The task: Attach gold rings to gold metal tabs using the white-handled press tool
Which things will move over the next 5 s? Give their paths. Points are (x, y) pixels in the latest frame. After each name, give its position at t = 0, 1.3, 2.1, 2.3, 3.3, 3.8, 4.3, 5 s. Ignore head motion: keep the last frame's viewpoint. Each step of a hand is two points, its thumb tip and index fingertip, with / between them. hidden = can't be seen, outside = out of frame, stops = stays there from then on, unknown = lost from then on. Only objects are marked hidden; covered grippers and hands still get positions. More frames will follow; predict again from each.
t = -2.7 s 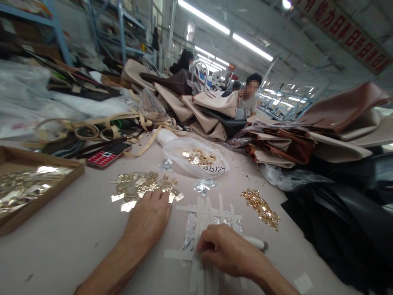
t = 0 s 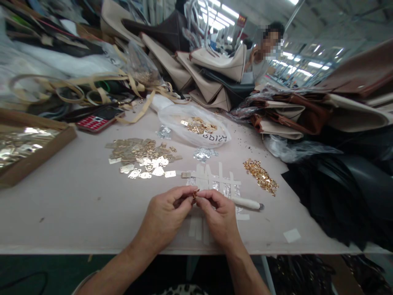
gold metal tab: (193, 199) hidden (197, 203) (196, 209) stops
small silver washer: hidden hidden (206, 172) (196, 200) (196, 200) (196, 199) (201, 202) hidden
left hand: (193, 197)/(197, 191) (193, 218)/(203, 211) (191, 220)/(200, 214) (192, 224)/(199, 215) stops
right hand: (199, 200)/(195, 197) (208, 159)/(202, 157) (206, 178)/(205, 174) (203, 203)/(195, 200) (201, 206)/(194, 207) (202, 206)/(196, 199) (207, 203)/(202, 199) (204, 207)/(196, 207)

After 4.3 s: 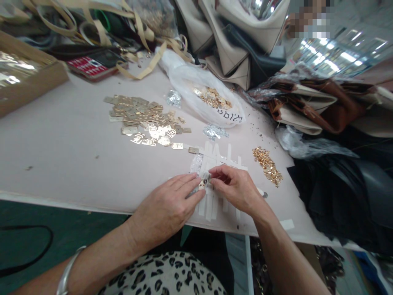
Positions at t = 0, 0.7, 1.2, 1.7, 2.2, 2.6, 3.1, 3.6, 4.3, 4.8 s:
white-handled press tool: (260, 193) (260, 193) (260, 193) (249, 188) (239, 184) (273, 177) (227, 183) (224, 182) (223, 180) (241, 181)
left hand: (196, 200)/(203, 194) (196, 200)/(204, 192) (197, 199)/(205, 191) (198, 201)/(206, 191) (197, 200)/(202, 195) (197, 200)/(204, 193) (196, 200)/(204, 193) (197, 200)/(204, 193) (197, 202)/(204, 192) (195, 200)/(197, 200)
right hand: (213, 182)/(208, 177) (210, 185)/(201, 184) (207, 185)/(200, 185) (206, 182)/(200, 182) (236, 188)/(235, 178) (284, 176)/(279, 167) (254, 162)/(251, 180) (250, 161)/(247, 184) (236, 164)/(237, 188) (241, 162)/(243, 189)

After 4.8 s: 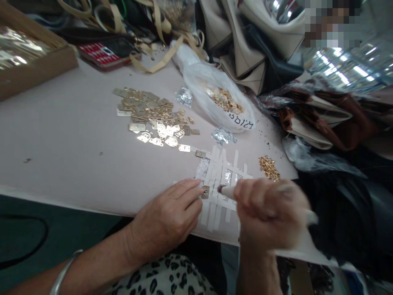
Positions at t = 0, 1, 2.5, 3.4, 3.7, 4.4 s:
white-handled press tool: (255, 199) (249, 208) (235, 203) (273, 122) (254, 183) (265, 202)
gold metal tab: (205, 192) (210, 198) (204, 193) hidden hidden hidden
left hand: (199, 210)/(201, 210) (209, 219)/(210, 215) (198, 213)/(196, 216) (195, 213)/(198, 219) (197, 203)/(205, 205) (197, 153)/(203, 158)
right hand: (259, 181)/(258, 210) (279, 189)/(274, 211) (258, 188)/(259, 218) (247, 131)/(252, 115) (239, 176)/(243, 166) (265, 170)/(261, 168)

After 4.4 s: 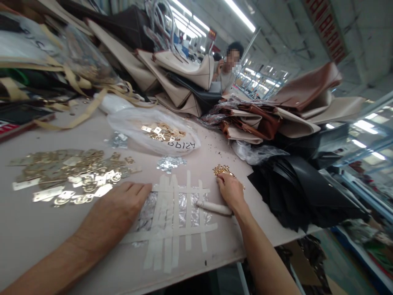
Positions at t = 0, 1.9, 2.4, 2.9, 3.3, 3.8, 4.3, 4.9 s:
gold metal tab: hidden (156, 218) (166, 218) (162, 227) (159, 235) (158, 231) stops
left hand: (134, 195)/(148, 195) (153, 223)/(156, 219) (153, 234)/(160, 225) (151, 243)/(165, 233) (149, 247)/(163, 241) (150, 256)/(163, 240) stops
right hand: (220, 179)/(218, 178) (161, 222)/(168, 219) (164, 225)/(172, 216) (163, 239)/(161, 235) (176, 219)/(168, 217) (178, 175)/(163, 171) (192, 170)/(186, 168) (185, 172)/(179, 169)

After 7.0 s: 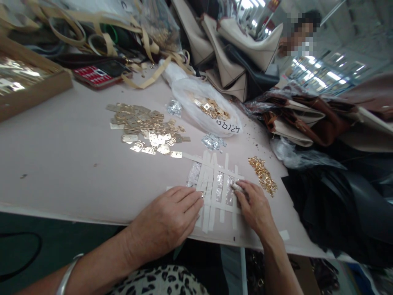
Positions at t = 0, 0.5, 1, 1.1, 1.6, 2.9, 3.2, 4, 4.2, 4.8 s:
white-handled press tool: (241, 190) (238, 197) (227, 195) (226, 194) (228, 194) (225, 193) (247, 205) (231, 202) stops
gold metal tab: (202, 195) (204, 197) (202, 196) (201, 196) (201, 198) (201, 195) (201, 198) (203, 205) stops
left hand: (198, 214)/(205, 205) (197, 214)/(204, 206) (196, 213)/(204, 205) (196, 214)/(204, 205) (196, 217)/(204, 208) (193, 213)/(200, 212) (200, 203)/(206, 204) (197, 224)/(206, 214) stops
right hand: (238, 192)/(236, 185) (272, 182)/(261, 193) (254, 177)/(250, 191) (253, 174)/(249, 189) (258, 178)/(248, 200) (232, 175)/(233, 199) (259, 185)/(256, 209) (258, 185)/(255, 199) (255, 184)/(252, 198) (241, 191)/(236, 212)

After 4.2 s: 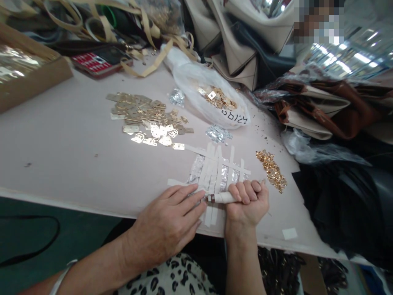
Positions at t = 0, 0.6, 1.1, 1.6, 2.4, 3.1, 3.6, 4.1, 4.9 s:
white-handled press tool: (232, 196) (233, 199) (231, 201) (215, 202) (245, 177) (255, 183) stops
gold metal tab: (178, 146) (178, 146) (178, 146) (178, 146) hidden hidden (193, 164) (200, 174) (200, 179)
small gold ring: hidden hidden hidden hidden hidden hidden (248, 153) (208, 171) (203, 177)
left hand: (199, 218)/(208, 208) (199, 218)/(206, 206) (192, 219)/(193, 222) (189, 221)/(193, 226) (168, 150)/(178, 154) unknown
right hand: (262, 178)/(258, 194) (245, 186)/(239, 209) (247, 184)/(244, 210) (207, 205)/(202, 197) (236, 173)/(239, 166) (258, 150)/(255, 152) (249, 151)/(250, 157) (213, 170)/(207, 176) (205, 183)/(203, 182)

